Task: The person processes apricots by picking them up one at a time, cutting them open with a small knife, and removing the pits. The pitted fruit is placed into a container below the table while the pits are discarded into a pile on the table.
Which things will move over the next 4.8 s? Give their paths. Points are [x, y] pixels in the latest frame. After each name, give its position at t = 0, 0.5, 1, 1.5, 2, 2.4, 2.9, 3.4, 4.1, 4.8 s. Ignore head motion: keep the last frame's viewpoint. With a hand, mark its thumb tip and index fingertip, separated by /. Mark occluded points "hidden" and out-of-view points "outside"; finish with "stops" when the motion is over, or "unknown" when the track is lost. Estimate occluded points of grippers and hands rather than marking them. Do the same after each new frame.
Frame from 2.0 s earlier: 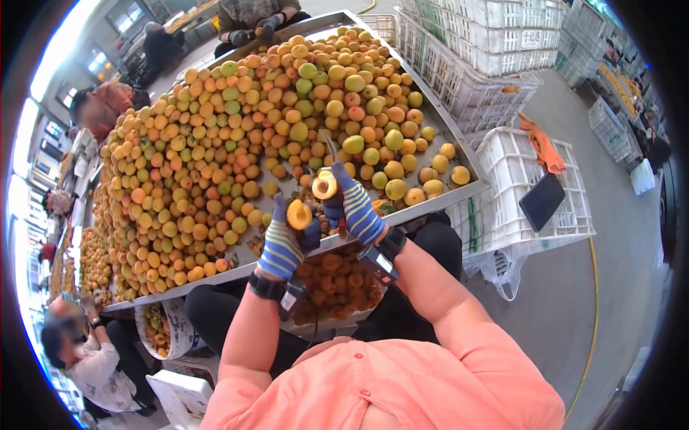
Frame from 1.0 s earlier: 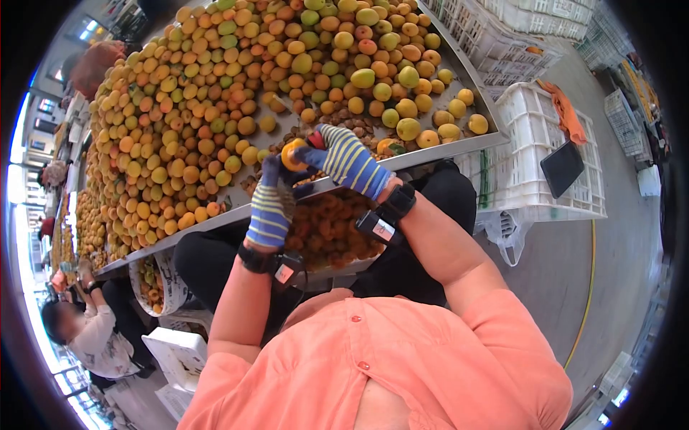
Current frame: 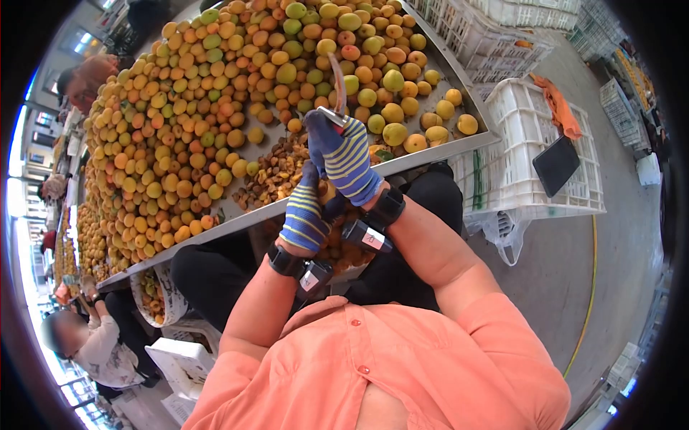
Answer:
small curved knife with red handle: [337, 112] [349, 99] [341, 100] [319, 97] [282, 157] [283, 165] [289, 132] [302, 116] [306, 106] [313, 109]
apricot half: [325, 190] [323, 193] [311, 187] [290, 162] [271, 190] hidden hidden hidden hidden hidden
left hand: [318, 161]/[339, 164] [307, 156]/[336, 170] [296, 151]/[320, 170] [280, 139]/[292, 144] [267, 187]/[275, 178] [279, 268]/[281, 257] [284, 238]/[290, 221] [246, 113]/[242, 106] [267, 104]/[264, 83] [271, 122]/[265, 105]
right hand: [311, 112]/[307, 125] [336, 94]/[343, 125] [330, 93]/[334, 123] [297, 119]/[303, 122] [286, 168]/[293, 152] [294, 177]/[301, 163] [296, 148]/[308, 136] [306, 129]/[321, 123] [308, 122]/[325, 119] [309, 120]/[322, 123]

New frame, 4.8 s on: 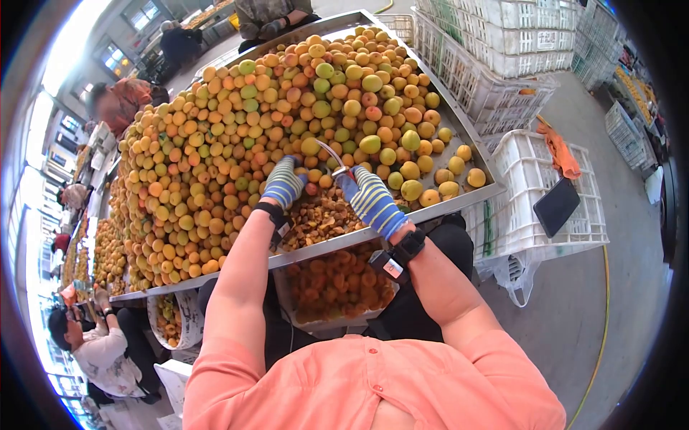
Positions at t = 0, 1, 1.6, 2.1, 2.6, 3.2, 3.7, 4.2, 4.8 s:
small curved knife with red handle: [342, 168] [333, 180] [320, 187] [319, 197] [322, 199] [324, 197] [322, 200] [318, 193] [331, 180]
yellow-orange apricot: hidden [319, 195] [303, 192] [304, 192] [304, 192] [306, 192] [304, 192] [306, 191] [299, 195]
left hand: [302, 174]/[297, 159] [311, 188]/[323, 179] [288, 187]/[307, 179] [296, 189]/[302, 175] [300, 187]/[307, 170] [306, 188]/[319, 185] [304, 191]/[311, 177] [307, 186]/[316, 184] [299, 193]/[301, 184]
right hand: [339, 178]/[349, 180] [330, 190]/[343, 191] [331, 188]/[331, 214] [324, 209]/[332, 212] [322, 210]/[334, 209] [323, 209]/[333, 209] [321, 212]/[331, 209] [322, 212]/[326, 209] [324, 195]/[330, 196]

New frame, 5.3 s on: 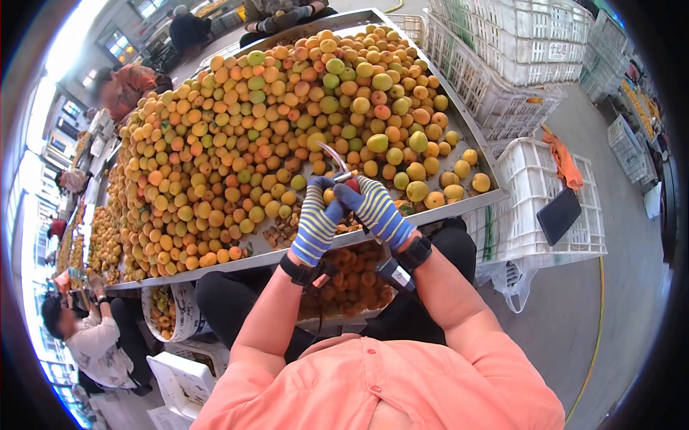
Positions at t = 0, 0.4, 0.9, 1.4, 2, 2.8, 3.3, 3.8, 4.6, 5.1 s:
small curved knife with red handle: [344, 173] [333, 186] [400, 147] [410, 147] [384, 141] [330, 190] [397, 141] [399, 144] [394, 159] [391, 157]
yellow-orange apricot: [329, 197] [322, 203] [353, 220] [363, 211] [338, 199] [348, 208] [354, 214] [355, 213] [356, 211] [360, 215]
left hand: [337, 198]/[335, 187] [307, 189]/[322, 181] [330, 191]/[358, 203] [342, 184]/[367, 195] [311, 177]/[339, 185] [318, 178]/[336, 187] [340, 185]/[359, 197] [365, 196]/[364, 197] [371, 215]/[363, 194] [369, 222]/[369, 201]
right hand: [338, 185]/[336, 194] [334, 198]/[344, 193] [388, 144]/[373, 167] [401, 140]/[389, 167] [374, 139]/[373, 162] [326, 200]/[334, 196] [384, 140]/[375, 163] [388, 142]/[383, 166] [385, 148]/[381, 170] [383, 150]/[379, 170]

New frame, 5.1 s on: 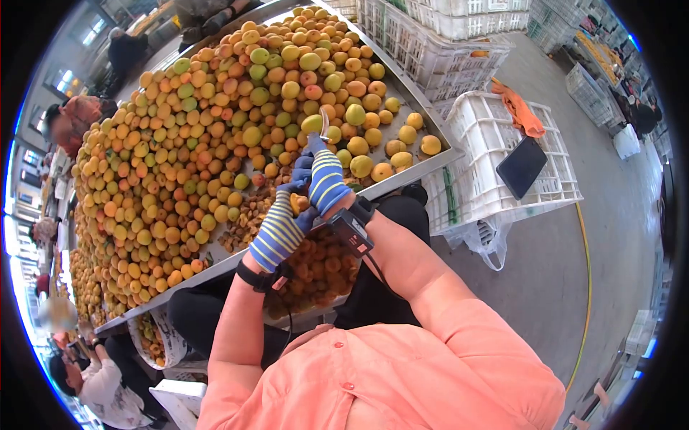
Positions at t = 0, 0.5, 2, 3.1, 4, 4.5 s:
small curved knife with red handle: [322, 137] [285, 136] [283, 156] [251, 182] [261, 184] [260, 188]
yellow-orange apricot: [299, 203] [278, 213] hidden hidden hidden hidden
left hand: [311, 209]/[306, 187] [263, 187]/[286, 196] [256, 237]/[267, 238] [229, 203]/[236, 184] [251, 199]/[248, 181] [236, 194]/[242, 175]
right hand: [313, 131]/[311, 152] [275, 151]/[278, 162] [285, 165]/[297, 159] [257, 191]/[256, 193] [264, 182]/[268, 208] [261, 201]/[267, 204]

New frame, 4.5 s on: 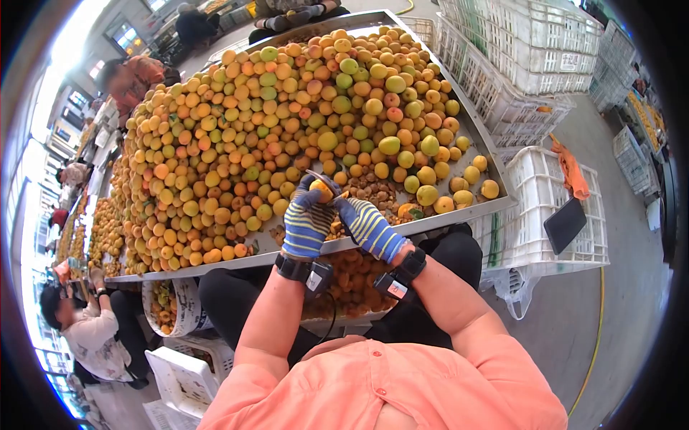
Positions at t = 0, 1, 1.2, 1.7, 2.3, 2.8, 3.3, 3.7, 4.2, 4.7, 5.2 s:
small curved knife with red handle: [337, 193] [343, 194] [340, 193] [338, 193] [340, 190] [362, 172] [353, 181] [401, 148] [407, 158] [422, 155] [396, 140]
yellow-orange apricot: [321, 190] [326, 185] [325, 185] [326, 187] [326, 186] [316, 188] [335, 197] [348, 213] [359, 210] [368, 207] [345, 280]
left hand: [313, 193]/[322, 177] [315, 178]/[332, 168] [313, 176]/[336, 178] [311, 179]/[336, 181] [333, 177]/[339, 179] [317, 185]/[324, 180] [324, 190]/[342, 173] [333, 189]/[356, 196] [361, 191]/[379, 200] [350, 180]/[370, 190] [342, 263]/[356, 266]
right hand: [337, 206]/[338, 210] [342, 204]/[353, 208] [340, 205]/[350, 207] [340, 206]/[352, 206] [341, 205]/[346, 203] [354, 187]/[356, 188] [347, 196]/[355, 194] [387, 152]/[382, 174] [390, 157]/[383, 166] [412, 145]/[408, 168] [378, 151]/[381, 158]

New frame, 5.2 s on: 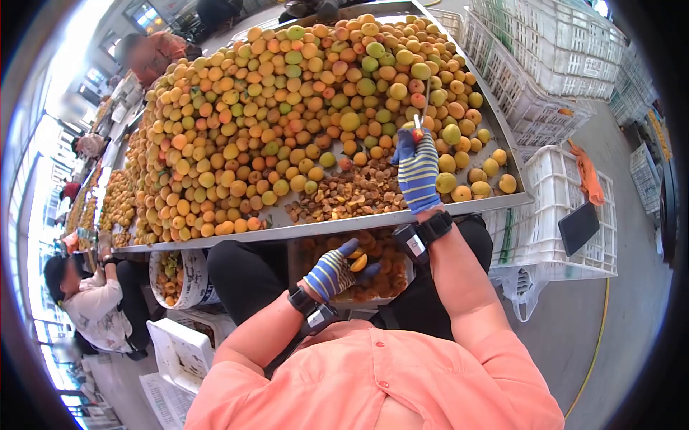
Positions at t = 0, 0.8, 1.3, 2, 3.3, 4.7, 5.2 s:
small curved knife with red handle: [420, 123] [390, 139] [372, 155] [347, 167] [350, 174] [354, 174] [356, 173]
orange apricot: hidden hidden hidden [325, 183] [335, 172] [338, 164] [337, 162]
left hand: [356, 242]/[370, 247] [246, 182]/[249, 170] [244, 198]/[248, 184] [309, 165]/[329, 174] [314, 156]/[340, 165] [337, 160]/[345, 153] [342, 156]/[340, 147]
right hand: [401, 132]/[403, 139] [376, 150]/[388, 153] [365, 166]/[378, 165] [348, 178]/[343, 178] [351, 184]/[352, 201] [352, 185]/[363, 191] [354, 184]/[364, 191]

